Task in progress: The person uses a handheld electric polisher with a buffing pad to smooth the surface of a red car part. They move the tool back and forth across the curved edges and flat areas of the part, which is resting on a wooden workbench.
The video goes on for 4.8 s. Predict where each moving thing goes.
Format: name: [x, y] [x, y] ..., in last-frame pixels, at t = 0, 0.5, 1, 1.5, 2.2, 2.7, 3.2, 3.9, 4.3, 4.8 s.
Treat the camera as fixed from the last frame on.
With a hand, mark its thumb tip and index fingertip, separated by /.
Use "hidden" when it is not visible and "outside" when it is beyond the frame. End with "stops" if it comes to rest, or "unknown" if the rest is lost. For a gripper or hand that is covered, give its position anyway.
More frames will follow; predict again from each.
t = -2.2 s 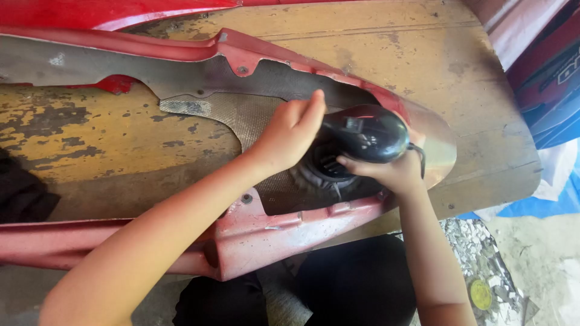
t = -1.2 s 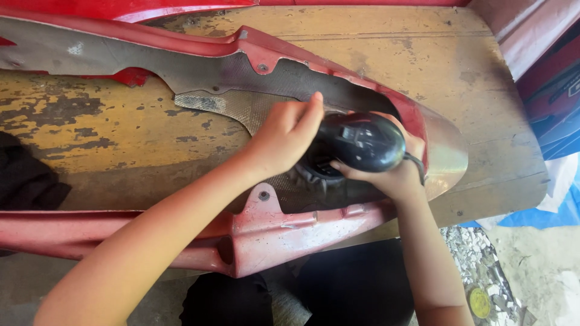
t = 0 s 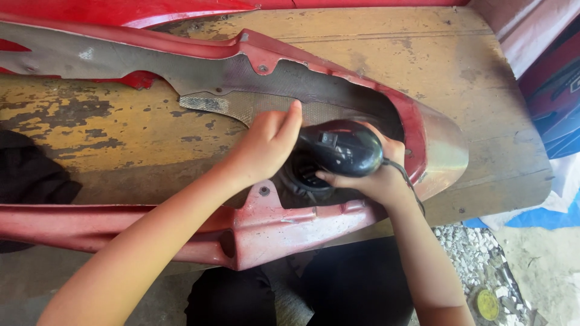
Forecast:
left hand: [299, 106]/[289, 141] [285, 113]/[273, 149] [273, 124]/[269, 161] [262, 122]/[261, 156] [273, 135]/[274, 164] [242, 125]/[248, 159] [208, 153]/[218, 190] [251, 108]/[247, 146] [263, 78]/[267, 111] [283, 71]/[282, 108]
right hand: [321, 175]/[341, 129] [312, 179]/[331, 129] [305, 190]/[315, 141] [296, 182]/[308, 130] [307, 187]/[312, 143] [288, 173]/[280, 136] [264, 190]/[244, 137] [295, 164]/[293, 111] [303, 139]/[307, 95] [319, 132]/[327, 84]

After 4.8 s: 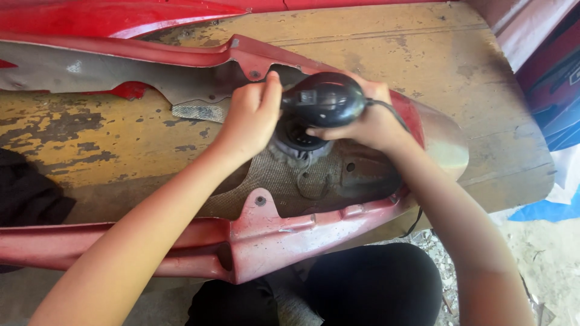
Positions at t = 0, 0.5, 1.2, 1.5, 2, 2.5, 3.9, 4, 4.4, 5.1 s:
left hand: [275, 74]/[276, 111] [248, 61]/[261, 86] [234, 48]/[238, 74] [252, 53]/[252, 82] [294, 48]/[293, 77] [312, 37]/[310, 71] [350, 36]/[337, 78] [361, 36]/[341, 76] [361, 47]/[344, 87] [450, 159]/[421, 174]
right hand: [315, 134]/[321, 85] [291, 130]/[299, 84] [268, 121]/[280, 75] [284, 126]/[292, 82] [322, 114]/[337, 73] [346, 108]/[363, 64] [382, 122]/[399, 81] [386, 123]/[404, 85] [391, 145]/[408, 100] [399, 216]/[414, 175]

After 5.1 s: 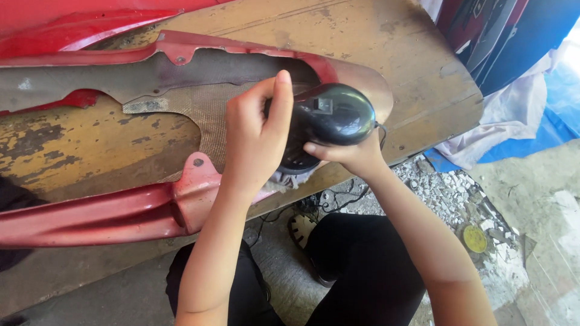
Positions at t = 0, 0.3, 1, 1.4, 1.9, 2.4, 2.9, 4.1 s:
left hand: [288, 76]/[290, 99] [303, 94]/[290, 119] [314, 95]/[314, 116] [311, 95]/[307, 120] [343, 96]/[346, 107] [351, 93]/[346, 107] [371, 93]/[364, 109] [403, 92]/[389, 107]
right hand: [311, 149]/[320, 113] [314, 162]/[326, 126] [330, 163]/[342, 114] [327, 155]/[343, 107] [346, 154]/[380, 106] [352, 148]/[390, 105] [365, 155]/[404, 108] [386, 153]/[428, 107]

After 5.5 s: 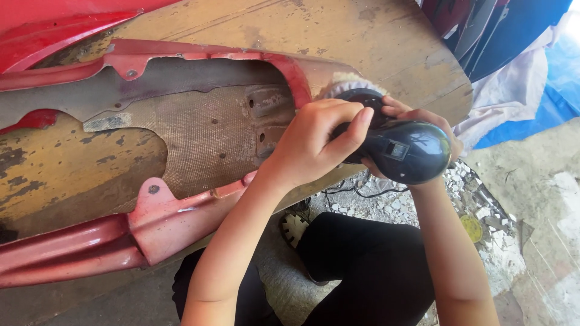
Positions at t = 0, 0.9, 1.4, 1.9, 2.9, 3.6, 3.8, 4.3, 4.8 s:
left hand: [371, 117]/[362, 128] [317, 90]/[326, 102] [301, 101]/[297, 128] [305, 114]/[305, 135] [276, 119]/[280, 140] [271, 132]/[277, 153] [283, 140]/[298, 147] [263, 142]/[271, 156] [251, 138]/[254, 159]
right hand: [364, 154]/[407, 116] [329, 154]/[376, 102] [318, 157]/[347, 109] [327, 172]/[364, 119] [308, 179]/[341, 121] [306, 184]/[332, 123] [320, 183]/[347, 126] [300, 187]/[317, 129] [289, 185]/[319, 125]

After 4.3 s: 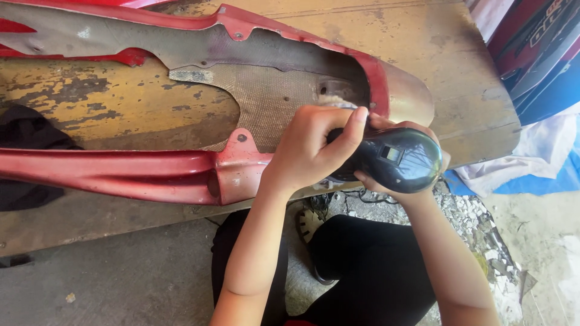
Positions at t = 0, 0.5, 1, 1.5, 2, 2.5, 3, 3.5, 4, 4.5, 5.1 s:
left hand: [367, 114]/[359, 132] [360, 107]/[345, 130] [351, 101]/[343, 125] [347, 104]/[341, 124] [354, 124]/[328, 149] [330, 119]/[313, 142] [262, 135]/[267, 158] [321, 162]/[318, 177] [322, 153]/[322, 155] [341, 162]/[350, 148] [299, 158]/[314, 150]
right hand: [354, 174]/[392, 123] [351, 168]/[396, 120] [346, 168]/[391, 115] [348, 164]/[386, 116] [350, 182]/[389, 132] [334, 174]/[375, 125] [323, 171]/[334, 135] [332, 208]/[369, 155] [344, 190]/[382, 135] [374, 186]/[415, 137] [349, 185]/[380, 129]

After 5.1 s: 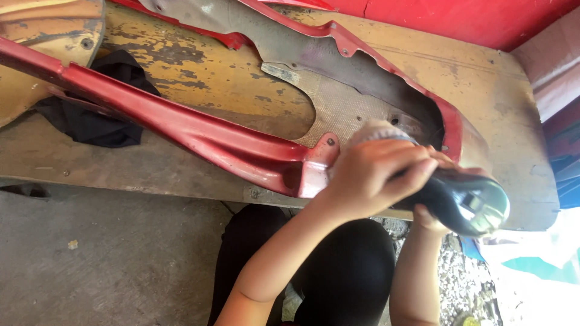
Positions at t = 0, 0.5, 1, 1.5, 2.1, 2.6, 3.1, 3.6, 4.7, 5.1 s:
left hand: [432, 165]/[437, 163] [417, 164]/[414, 161] [408, 143]/[409, 155] [379, 151]/[371, 170] [375, 153]/[370, 167] [345, 148]/[341, 167] [321, 132]/[323, 158] [314, 130]/[322, 151] [296, 123]/[315, 144] [337, 139]/[342, 158]
right hand: [415, 207]/[458, 165] [405, 211]/[449, 166] [395, 205]/[434, 161] [377, 212]/[428, 168] [376, 210]/[427, 167] [358, 210]/[411, 160] [346, 199]/[402, 149] [346, 192]/[399, 141] [338, 188]/[396, 129] [362, 201]/[416, 152]

